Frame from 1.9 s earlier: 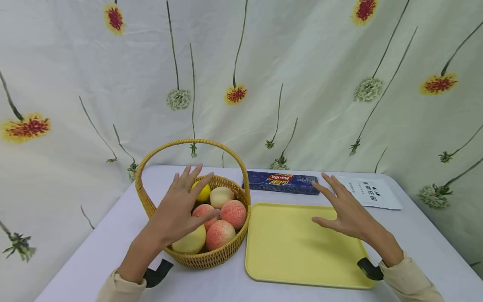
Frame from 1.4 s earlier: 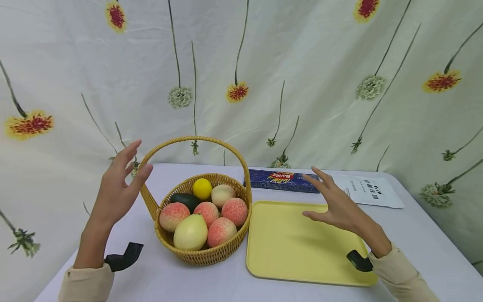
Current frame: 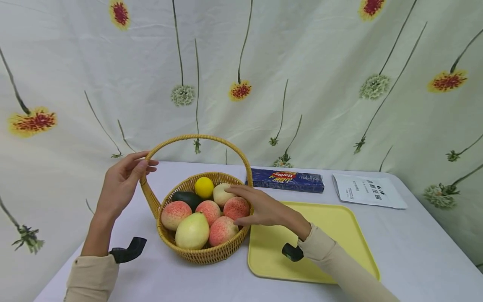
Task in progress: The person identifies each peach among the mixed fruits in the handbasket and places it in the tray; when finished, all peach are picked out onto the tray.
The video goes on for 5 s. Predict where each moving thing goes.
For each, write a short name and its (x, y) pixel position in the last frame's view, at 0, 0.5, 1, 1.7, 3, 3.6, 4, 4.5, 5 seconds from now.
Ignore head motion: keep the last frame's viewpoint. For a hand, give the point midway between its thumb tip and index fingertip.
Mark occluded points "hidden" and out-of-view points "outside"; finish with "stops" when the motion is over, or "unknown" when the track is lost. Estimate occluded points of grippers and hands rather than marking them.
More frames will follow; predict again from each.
pink peach: (236, 210) (236, 211) (236, 211) (236, 210) (256, 202) (272, 197) (272, 199) (271, 205) (270, 208)
right hand: (220, 205) (220, 209) (222, 209) (224, 208) (247, 199) (262, 193) (262, 193) (261, 199) (260, 202)

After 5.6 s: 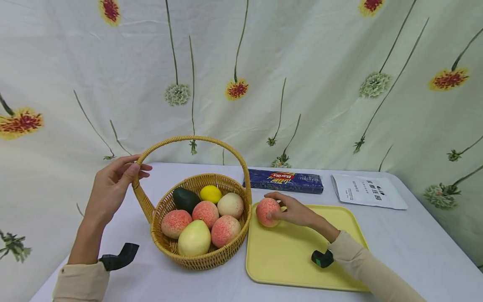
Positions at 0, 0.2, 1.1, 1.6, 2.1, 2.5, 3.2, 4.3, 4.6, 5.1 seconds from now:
right hand: (257, 205) (257, 204) (256, 205) (256, 205) (256, 195) (245, 203) (222, 215) (210, 228) (208, 231) (209, 227)

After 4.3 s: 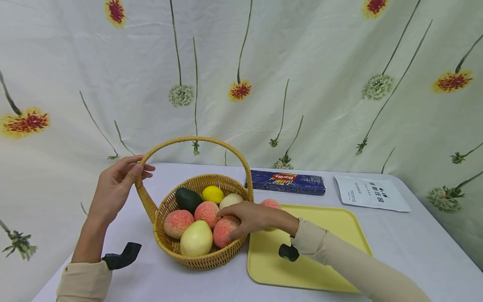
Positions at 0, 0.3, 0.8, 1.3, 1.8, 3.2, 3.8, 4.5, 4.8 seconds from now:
pink peach: (227, 232) (227, 232) (226, 231) (226, 228) (229, 218) (253, 211) (276, 207) (293, 205) (297, 206)
right hand: (212, 228) (210, 231) (212, 227) (214, 223) (217, 211) (241, 205) (265, 202) (283, 200) (286, 202)

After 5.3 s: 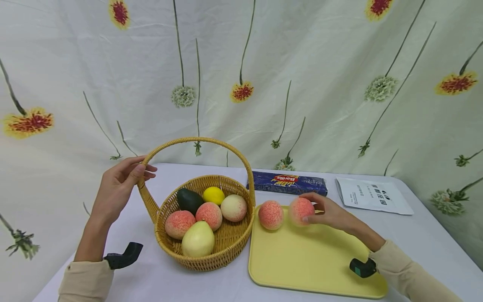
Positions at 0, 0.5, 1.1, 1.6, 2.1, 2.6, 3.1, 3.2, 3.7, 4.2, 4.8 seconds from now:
right hand: (291, 207) (290, 212) (292, 211) (293, 212) (292, 207) (279, 200) (240, 206) (232, 208) (209, 206) (200, 207) (195, 207)

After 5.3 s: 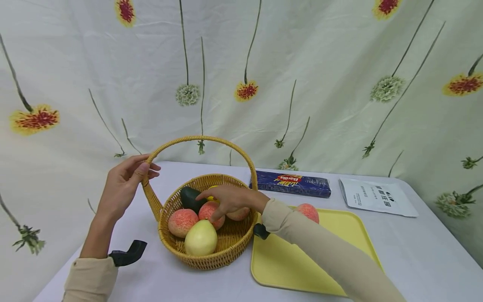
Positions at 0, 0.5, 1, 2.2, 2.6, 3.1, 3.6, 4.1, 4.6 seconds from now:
pink peach: (211, 215) (211, 215) (211, 215) (215, 207) (217, 208) (224, 214) (239, 217) (254, 213) (271, 216)
right hand: (194, 210) (197, 212) (199, 212) (204, 202) (207, 204) (213, 210) (227, 211) (243, 208) (260, 211)

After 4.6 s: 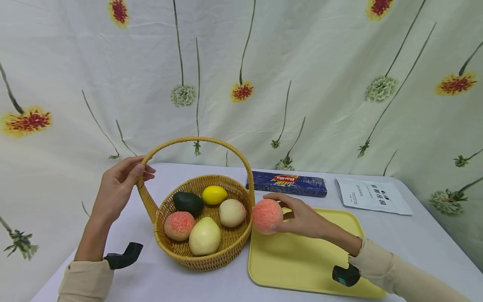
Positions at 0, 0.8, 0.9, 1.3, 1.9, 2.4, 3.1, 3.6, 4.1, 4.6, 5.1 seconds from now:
pink peach: (267, 216) (298, 212) (301, 211) (314, 207) (327, 207) (331, 208) (336, 216) (337, 220) stops
right hand: (257, 211) (288, 207) (291, 205) (303, 202) (317, 201) (322, 202) (326, 209) (327, 213) (327, 214) (327, 214) (328, 208)

